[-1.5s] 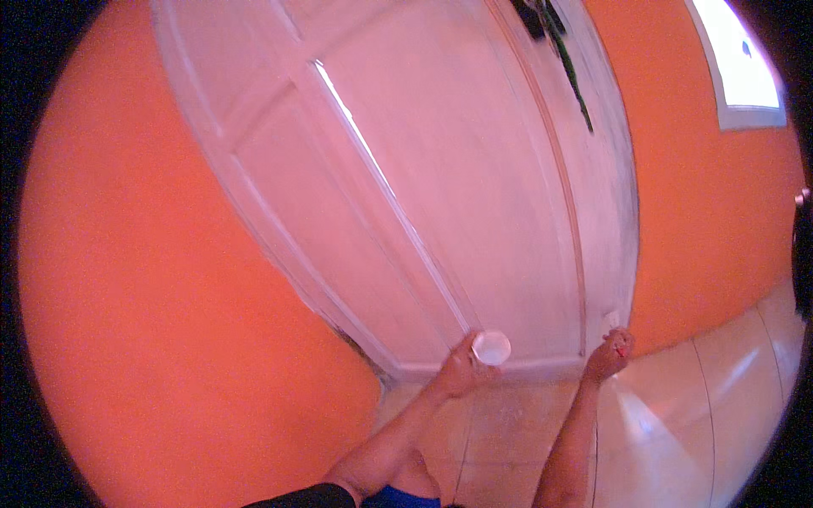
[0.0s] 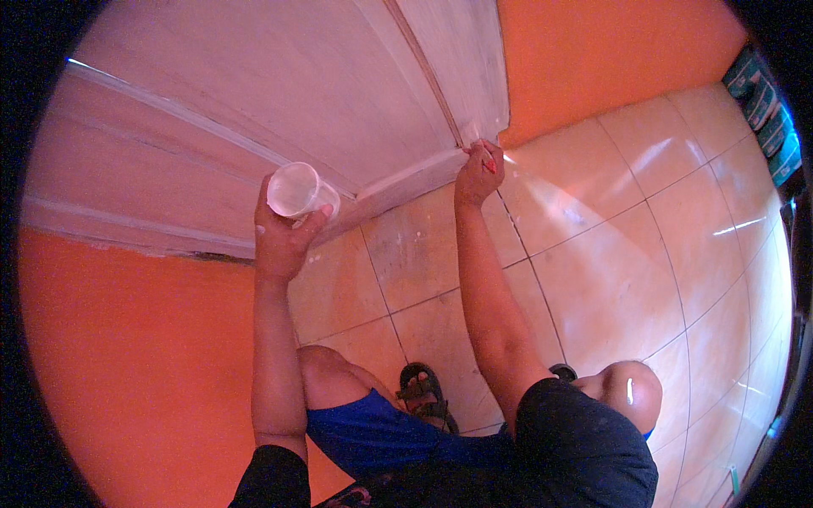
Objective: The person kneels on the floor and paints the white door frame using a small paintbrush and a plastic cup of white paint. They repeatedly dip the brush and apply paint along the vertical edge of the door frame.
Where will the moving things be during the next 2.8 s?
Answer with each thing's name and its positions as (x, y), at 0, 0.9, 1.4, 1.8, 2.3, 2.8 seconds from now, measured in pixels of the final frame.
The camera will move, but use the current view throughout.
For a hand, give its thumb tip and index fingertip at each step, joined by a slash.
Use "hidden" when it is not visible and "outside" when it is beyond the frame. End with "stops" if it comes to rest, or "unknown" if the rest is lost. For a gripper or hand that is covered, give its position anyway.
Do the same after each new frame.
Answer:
small red-handled paintbrush: (481, 147) (515, 170) (513, 171) (513, 172) (505, 172) (487, 180)
right hand: (479, 145)/(479, 144) (515, 169)/(514, 166) (511, 176)/(511, 173) (510, 181)/(510, 176) (503, 178)/(501, 174) (491, 182)/(491, 180)

